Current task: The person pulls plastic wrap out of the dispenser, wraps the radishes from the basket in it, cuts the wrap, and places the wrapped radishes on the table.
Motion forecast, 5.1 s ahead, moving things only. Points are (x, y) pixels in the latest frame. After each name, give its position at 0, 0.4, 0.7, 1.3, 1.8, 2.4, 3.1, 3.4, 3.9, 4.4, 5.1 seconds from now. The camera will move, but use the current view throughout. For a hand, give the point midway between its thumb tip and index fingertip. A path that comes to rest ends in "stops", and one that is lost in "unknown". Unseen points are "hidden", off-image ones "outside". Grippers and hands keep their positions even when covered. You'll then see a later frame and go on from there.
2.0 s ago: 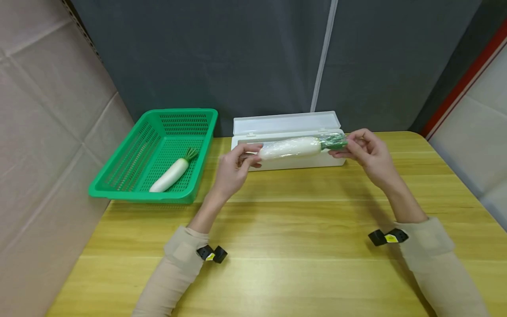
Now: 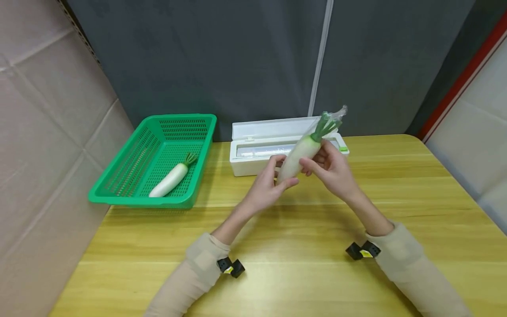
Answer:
white radish with green top: (305, 151) (307, 147) (315, 141) (336, 134) (351, 129) (368, 129) (381, 133) (384, 137) (396, 148) (406, 149) (410, 154)
left hand: (294, 168) (293, 166) (288, 168) (269, 162) (256, 158) (247, 158) (242, 157) (241, 157) stops
right hand: (304, 154) (308, 148) (320, 141) (340, 133) (355, 129) (372, 126) (385, 128) (388, 132) (399, 137) (411, 147) (416, 155)

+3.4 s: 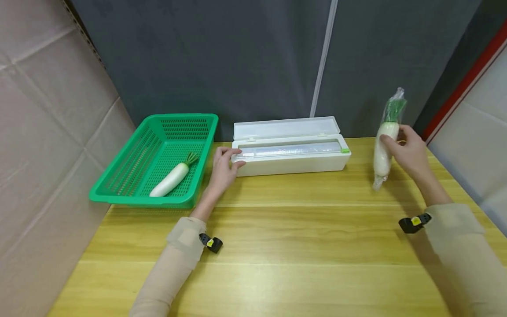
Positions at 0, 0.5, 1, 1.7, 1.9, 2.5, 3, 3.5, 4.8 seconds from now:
white radish with green top: (387, 139) (399, 150) (409, 151) (412, 156) (413, 156) (412, 153) (417, 163) stops
right hand: (391, 133) (402, 139) (413, 149) (418, 157) (420, 156) (415, 146) (386, 140) (356, 140) (338, 149)

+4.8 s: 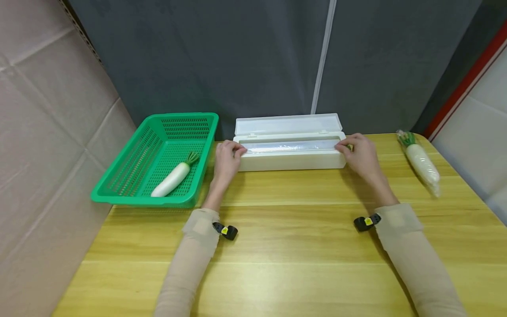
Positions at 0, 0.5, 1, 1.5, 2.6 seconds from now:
clear plastic wrap sheet: (291, 148) (290, 147) (290, 147) (291, 142) (290, 133)
left hand: (244, 150) (242, 148) (242, 147) (241, 138) (236, 120)
right hand: (339, 146) (340, 146) (341, 141) (341, 130) (348, 111)

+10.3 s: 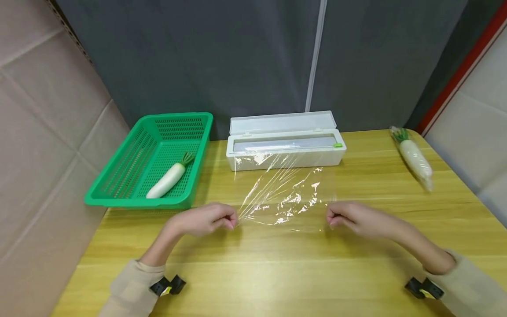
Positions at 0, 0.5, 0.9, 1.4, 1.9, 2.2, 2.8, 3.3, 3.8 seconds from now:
left hand: (231, 230) (236, 237) (236, 237) (231, 238) (233, 239) (239, 234) (241, 233) (238, 221) (234, 199)
right hand: (332, 227) (339, 234) (339, 236) (345, 235) (343, 235) (338, 228) stops

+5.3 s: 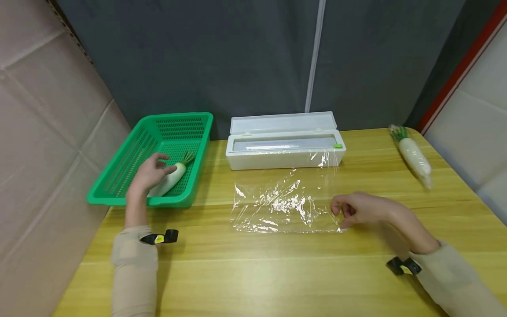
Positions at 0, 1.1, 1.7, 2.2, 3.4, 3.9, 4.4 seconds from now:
white radish with green top: (172, 177) (172, 177) (170, 173) (170, 161) (209, 141) (244, 147) (275, 162)
left hand: (171, 162) (165, 179) (167, 178) (167, 166) (204, 149) (237, 157) (266, 169)

